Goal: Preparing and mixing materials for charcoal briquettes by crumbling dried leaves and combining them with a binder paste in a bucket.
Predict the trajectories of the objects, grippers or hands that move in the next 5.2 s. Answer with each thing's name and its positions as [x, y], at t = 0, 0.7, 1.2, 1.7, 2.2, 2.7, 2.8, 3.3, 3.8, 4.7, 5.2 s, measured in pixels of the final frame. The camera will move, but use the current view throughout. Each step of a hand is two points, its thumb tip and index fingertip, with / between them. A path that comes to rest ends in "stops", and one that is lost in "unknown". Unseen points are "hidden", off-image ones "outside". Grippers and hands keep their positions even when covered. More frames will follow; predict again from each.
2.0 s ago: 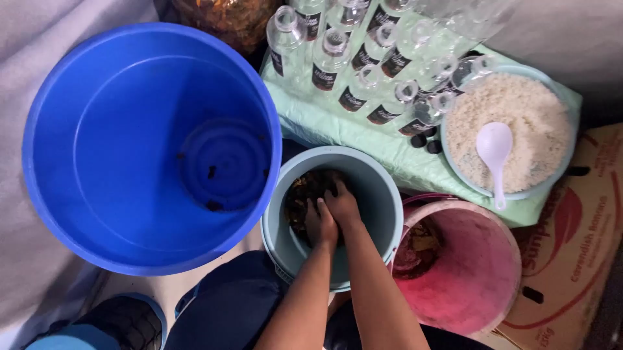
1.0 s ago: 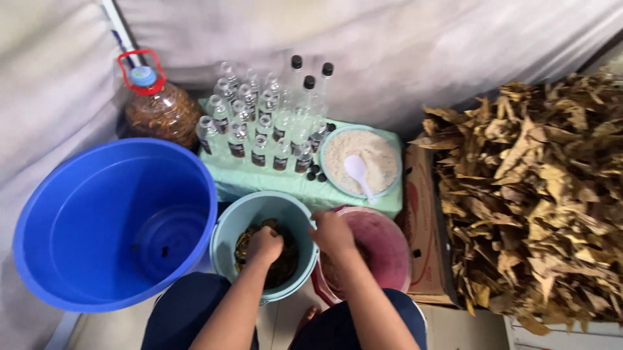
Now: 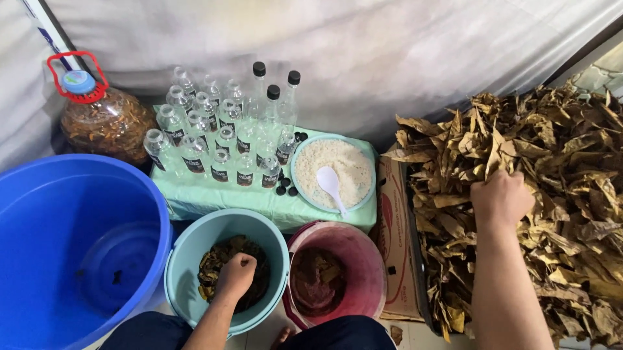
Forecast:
bunch of dried brown leaves: [496, 154] [486, 166] [335, 222] [302, 240] [263, 238] [263, 243] [262, 243] [250, 235] [246, 234] [264, 241] [278, 231]
left hand: [253, 262]/[254, 266] [307, 244]/[308, 244] [318, 218]/[341, 226] [298, 227]/[300, 226] [262, 244]/[262, 233] [264, 255]/[271, 234] [265, 257]/[271, 233] [254, 241]/[264, 226] [251, 240]/[255, 236] [267, 242]/[275, 230] [279, 223]/[292, 232]
right hand: [486, 184]/[495, 192] [486, 192]/[491, 191] [319, 269]/[316, 257] [415, 210]/[412, 207] [459, 195]/[449, 197] [456, 193]/[447, 195] [440, 203]/[428, 207] [257, 270]/[259, 266] [487, 211]/[489, 209] [504, 220]/[500, 227] [276, 275]/[279, 256]

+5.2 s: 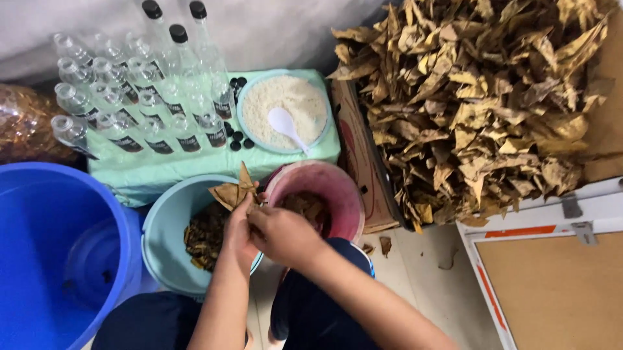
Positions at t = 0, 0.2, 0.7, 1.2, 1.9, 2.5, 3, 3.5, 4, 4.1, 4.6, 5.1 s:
bunch of dried brown leaves: [239, 194] [231, 202] [227, 211] [242, 215] [242, 207] [243, 213] [249, 212] [225, 188] [183, 189] [196, 186] [227, 195] [222, 206]
left hand: [244, 185]/[261, 189] [238, 200]/[242, 194] [199, 194]/[227, 207] [212, 190]/[244, 207] [249, 196]/[250, 197] [219, 192]/[248, 197] [248, 199]/[254, 194] [207, 171]/[231, 180] [146, 179]/[176, 177] [162, 178]/[189, 181] [211, 188]/[219, 184] [201, 186]/[204, 188]
right hand: [254, 237]/[252, 219] [332, 202]/[336, 197] [483, 178]/[485, 171] [364, 198]/[368, 197] [264, 234]/[257, 217] [434, 172]/[436, 165] [403, 178]/[408, 180] [238, 206]/[236, 199] [194, 198]/[186, 199] [204, 191]/[200, 179] [221, 189]/[215, 171] [225, 193]/[216, 208]

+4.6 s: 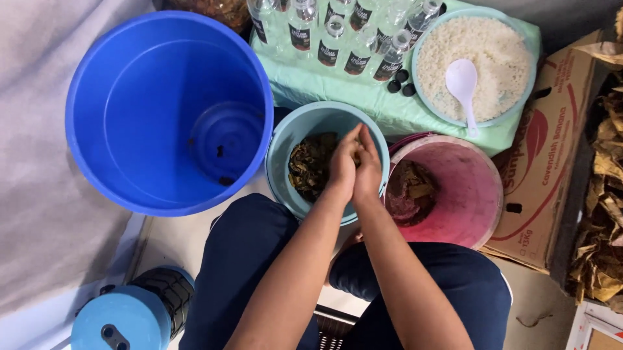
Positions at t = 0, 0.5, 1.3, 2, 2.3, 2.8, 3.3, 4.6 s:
bunch of dried brown leaves: [356, 157] [344, 165] [345, 167] [338, 169] [343, 167] [342, 169] [335, 171] hidden
left hand: [341, 140]/[347, 138] [332, 134]/[329, 134] [340, 154]/[345, 160] [330, 157]/[338, 163] [330, 161]/[335, 165] [325, 159]/[327, 161] [320, 160]/[320, 161] [325, 174]/[331, 171]
right hand: [361, 152]/[363, 129] [358, 156]/[341, 167] [349, 158]/[340, 151] [343, 166]/[336, 154] [349, 163]/[347, 152] [351, 164]/[340, 166] [343, 174]/[340, 164] [573, 309]/[610, 326]

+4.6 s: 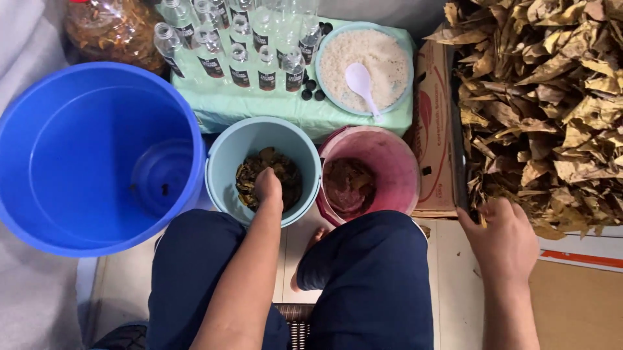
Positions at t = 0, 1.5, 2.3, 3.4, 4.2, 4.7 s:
handful of small dried leaf pieces: [481, 216] [500, 210] [272, 140] [276, 163] [284, 165] [270, 141]
left hand: [268, 171]/[274, 169] [272, 172]/[275, 169] [255, 131]/[288, 123] [265, 146]/[275, 151] [282, 150]/[290, 144] [253, 126]/[280, 129]
right hand: [464, 212]/[488, 215] [503, 214]/[507, 211] [277, 148]/[281, 149] [464, 190]/[484, 185] [420, 161]/[424, 158] [275, 151]/[278, 150]

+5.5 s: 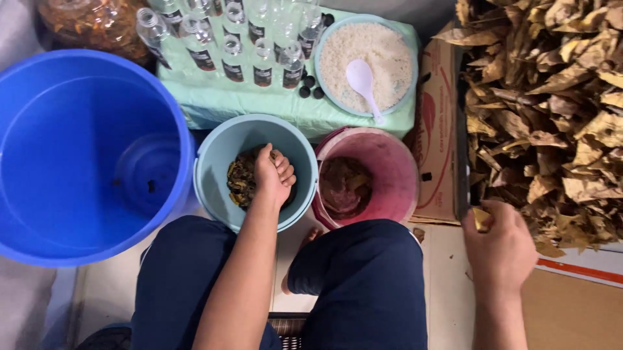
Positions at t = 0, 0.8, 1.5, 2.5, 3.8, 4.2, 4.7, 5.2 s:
handful of small dried leaf pieces: [276, 163] [268, 165] [267, 164] [279, 171] [275, 158] [276, 166] [276, 168] [276, 177]
left hand: [267, 145]/[273, 164] [260, 155]/[267, 159] [261, 154]/[269, 159] [275, 157]/[284, 151] [253, 143]/[268, 150] [257, 142]/[249, 139] [254, 152]/[272, 157] [266, 158]/[283, 167]
right hand: [476, 214]/[491, 204] [498, 212]/[502, 208] [509, 206]/[510, 194] [409, 155]/[414, 143] [274, 150]/[268, 134] [281, 154]/[270, 158] [283, 153]/[273, 160] [284, 171]/[283, 151]

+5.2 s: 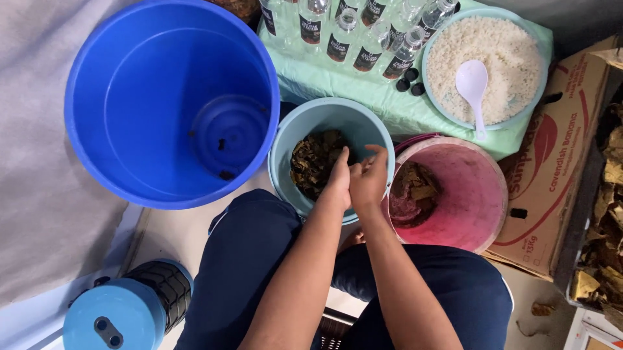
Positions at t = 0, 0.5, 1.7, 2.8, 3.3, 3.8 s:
handful of small dried leaf pieces: [350, 173] [346, 167] [341, 164] hidden hidden hidden
left hand: [345, 150]/[359, 163] [341, 153]/[349, 163] [321, 145]/[326, 142] [320, 158]/[322, 156] [322, 167]/[328, 166] [342, 164]/[352, 159]
right hand: [362, 170]/[368, 148] [352, 155]/[353, 140] [364, 153]/[342, 173] [440, 147]/[443, 137] outside outside

